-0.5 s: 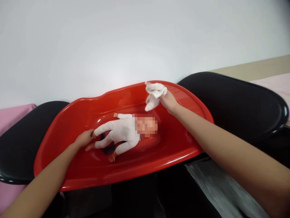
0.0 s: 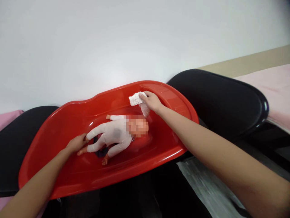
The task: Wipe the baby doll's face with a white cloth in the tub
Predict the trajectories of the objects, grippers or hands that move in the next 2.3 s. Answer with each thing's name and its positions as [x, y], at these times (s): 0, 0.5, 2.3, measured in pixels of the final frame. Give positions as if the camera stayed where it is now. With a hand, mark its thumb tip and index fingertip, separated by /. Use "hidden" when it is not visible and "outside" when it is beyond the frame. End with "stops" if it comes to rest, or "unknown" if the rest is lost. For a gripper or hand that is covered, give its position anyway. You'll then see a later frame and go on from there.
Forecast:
white cloth: [140, 101] [143, 101] [136, 116]
left hand: [90, 141]/[90, 137] [91, 140]/[91, 138] [109, 117]/[110, 114]
right hand: [139, 94]/[140, 98] [142, 92]/[142, 98] [131, 106]/[134, 109]

